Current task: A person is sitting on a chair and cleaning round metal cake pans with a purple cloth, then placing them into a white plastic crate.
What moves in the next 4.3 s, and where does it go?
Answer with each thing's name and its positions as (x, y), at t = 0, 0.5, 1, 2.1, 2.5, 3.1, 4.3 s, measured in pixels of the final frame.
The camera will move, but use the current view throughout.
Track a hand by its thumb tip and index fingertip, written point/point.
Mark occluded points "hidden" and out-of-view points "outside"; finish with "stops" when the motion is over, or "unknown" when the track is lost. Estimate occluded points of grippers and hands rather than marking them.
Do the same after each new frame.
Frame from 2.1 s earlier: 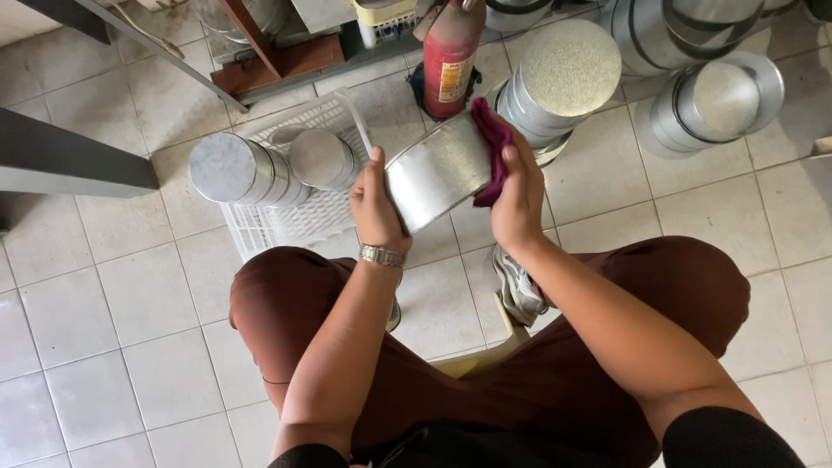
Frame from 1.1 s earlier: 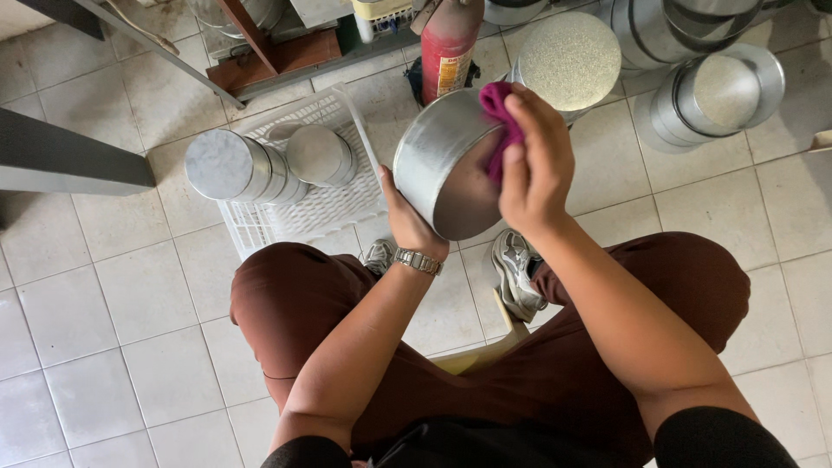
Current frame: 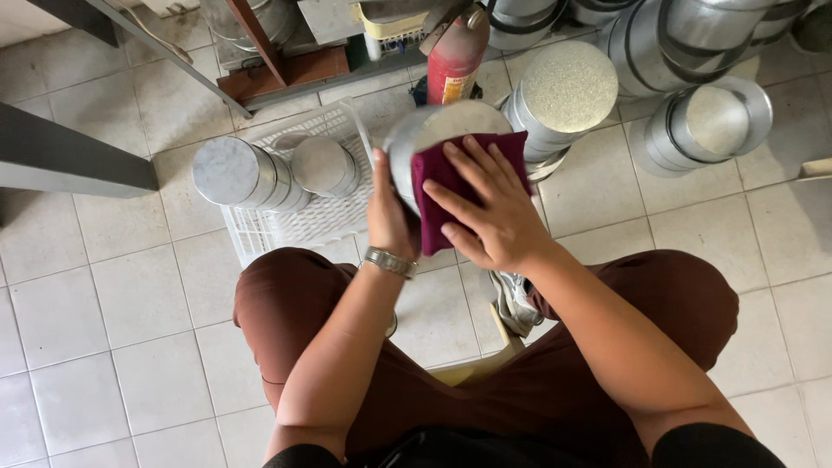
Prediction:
round metal cake pan: (445, 159) (431, 155) (434, 172) (432, 168) (428, 156) (459, 178) (462, 181)
purple cloth: (468, 182) (468, 174) (477, 159) (467, 176) (458, 189) (506, 154) (520, 221)
left hand: (380, 159)/(411, 168) (368, 142)/(406, 160) (371, 154)/(408, 160) (367, 150)/(406, 153) (358, 152)/(405, 154) (406, 177)/(427, 178) (382, 158)/(418, 157)
right hand: (449, 226)/(429, 183) (451, 218)/(448, 162) (476, 191)/(476, 140) (446, 226)/(433, 183) (441, 245)/(424, 206) (510, 168)/(505, 127) (530, 152)/(503, 146)

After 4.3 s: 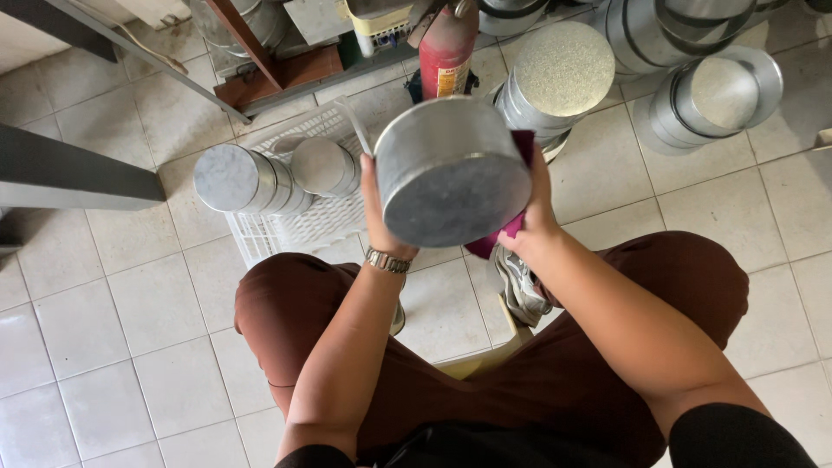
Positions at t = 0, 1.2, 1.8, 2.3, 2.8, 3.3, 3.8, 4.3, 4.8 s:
round metal cake pan: (451, 172) (443, 145) (473, 173) (457, 167) (461, 171) (435, 165) (434, 169) (431, 159) (483, 165)
purple cloth: (511, 208) (571, 107) (475, 153) (460, 189) (458, 183) (447, 220) (498, 113) (448, 198) (517, 149)
left hand: (368, 154)/(407, 149) (439, 176)/(383, 127) (463, 202)/(431, 133) (446, 193)/(421, 129) (447, 187)/(427, 125) (450, 195)/(417, 124) (431, 175)/(399, 123) (450, 185)/(414, 125) (506, 204)/(472, 133)
right hand: (517, 137)/(490, 133) (572, 107)/(562, 110) (444, 187)/(438, 173) (447, 228)/(442, 224) (444, 227)/(436, 221) (445, 224)/(435, 223) (485, 172)/(467, 155) (442, 188)/(424, 178) (538, 119)/(527, 130)

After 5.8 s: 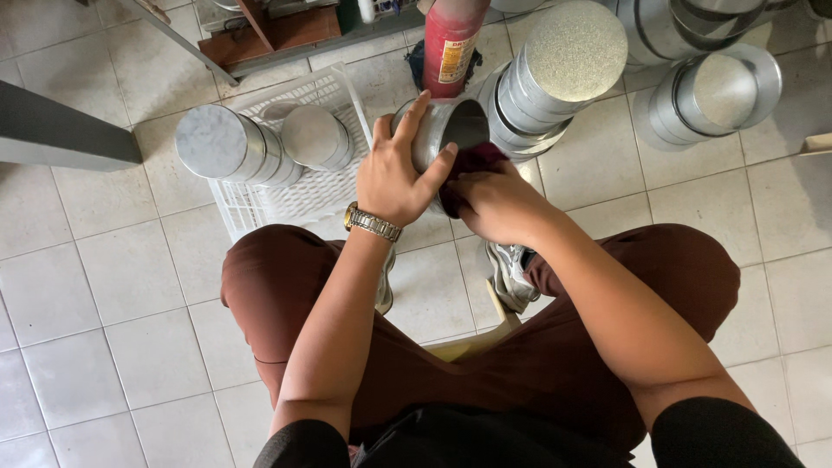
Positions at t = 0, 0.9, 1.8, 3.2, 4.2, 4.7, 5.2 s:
round metal cake pan: (445, 146) (437, 137) (451, 149) (460, 164) (441, 155) (456, 157) (429, 138)
purple cloth: (476, 164) (462, 173) (470, 164) (519, 102) (457, 131) (501, 104) (461, 121)
left hand: (457, 158)/(429, 102) (441, 147)/(413, 90) (462, 177)/(447, 109) (439, 135)/(420, 173) (396, 138)/(429, 163) (413, 126)/(408, 169) (365, 119)/(381, 156)
right hand: (462, 210)/(456, 195) (448, 208)/(450, 213) (452, 212)/(443, 194) (510, 137)/(501, 100) (459, 165)/(462, 113) (520, 118)/(499, 91) (468, 174)/(453, 141)

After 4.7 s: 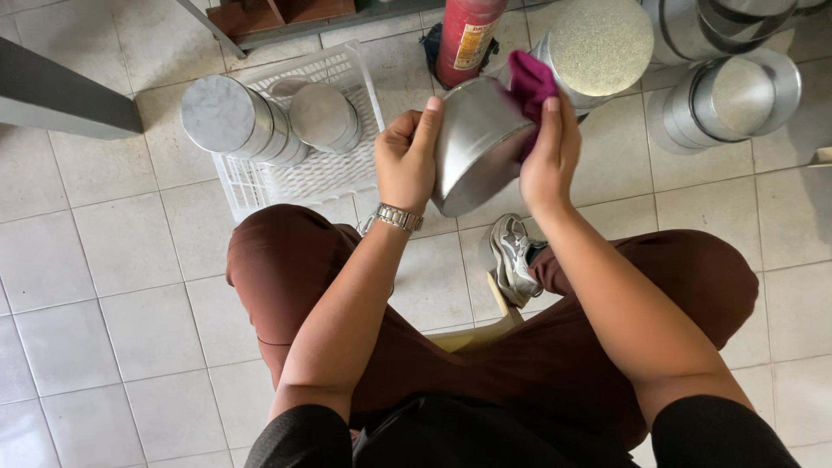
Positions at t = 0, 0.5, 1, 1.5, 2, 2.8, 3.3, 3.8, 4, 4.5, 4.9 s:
round metal cake pan: (478, 146) (452, 124) (461, 124) (459, 122) (459, 129) (467, 120) (459, 122) (448, 102) (455, 124) (469, 129) (489, 115)
purple cloth: (530, 94) (491, 108) (491, 115) (494, 136) (486, 119) (509, 124) (496, 129) (501, 132) (500, 110) (525, 135) (548, 150)
left hand: (437, 110)/(428, 155) (387, 99)/(400, 140) (396, 106)/(411, 130) (387, 102)/(404, 126) (398, 105)/(402, 149) (412, 106)/(418, 145) (409, 110)/(420, 143) (377, 93)/(392, 124) (402, 106)/(414, 145) (406, 101)/(416, 130) (479, 151)/(409, 59)
right hand: (549, 109)/(529, 80) (492, 164)/(479, 128) (489, 147)/(480, 125) (472, 180)/(470, 139) (473, 166)/(476, 110) (462, 196)/(468, 146) (451, 194)/(452, 137) (465, 177)/(475, 119) (473, 165)/(484, 98) (544, 91)/(510, 90) (566, 93)/(542, 105)

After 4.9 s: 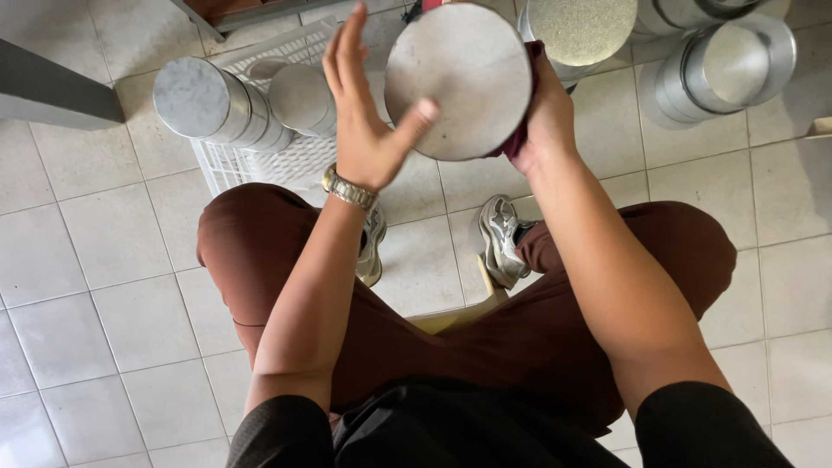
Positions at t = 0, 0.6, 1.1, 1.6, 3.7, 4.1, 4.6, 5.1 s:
round metal cake pan: (459, 82) (489, 51) (449, 64) (445, 100) (432, 110) stops
purple cloth: (523, 117) (519, 100) (600, 96) (677, 92) (619, 40) (505, 77) (448, 82) (452, 54)
left hand: (440, 115)/(363, 19) (515, 132)/outside (463, 116)/(430, 23) (451, 156)/(454, 86) (478, 78)/(472, 61) (459, 67)/(433, 37) (422, 76)/(400, 43) (439, 75)/(428, 63)
right hand: (538, 55)/(515, 69) (555, 47)/(528, 49) unknown

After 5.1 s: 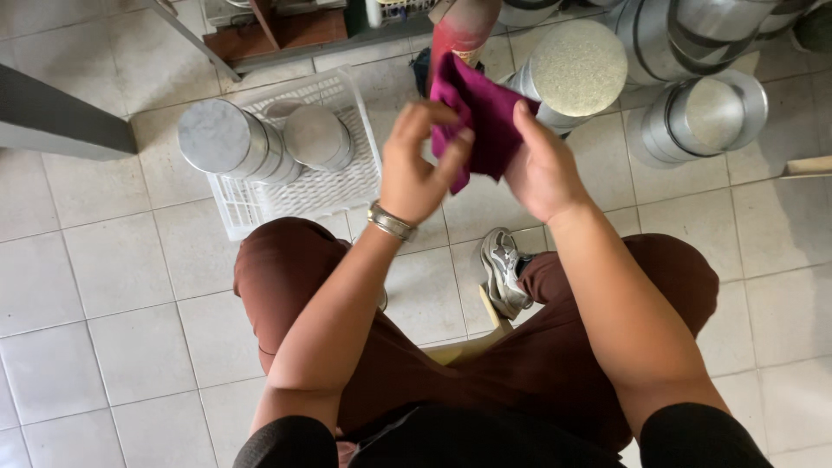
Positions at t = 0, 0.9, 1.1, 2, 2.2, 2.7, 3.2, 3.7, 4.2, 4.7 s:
purple cloth: (478, 120) (499, 88) (498, 82) (502, 57) (510, 57) (512, 67) (524, 53) (544, 57) (534, 65) (581, 62)
left hand: (464, 135)/(454, 125) (389, 85)/(389, 95) (393, 83)/(388, 88) (379, 37)/(380, 20) (387, 39)/(389, 21) (400, 46)/(406, 21) (396, 36)/(404, 20) (407, 34)/(406, 26) (417, 44)/(401, 12) (454, 66)/(451, 55)
right hand: (522, 106)/(477, 100) (612, 66)/(621, 116) (608, 64)/(633, 37) (626, 41)/(641, 24) (629, 45)/(648, 18) (622, 65)/(636, 38) (647, 53)/(659, 45) (684, 45)/(693, 40) (678, 41)/(673, 34) (716, 44)/(711, 36)

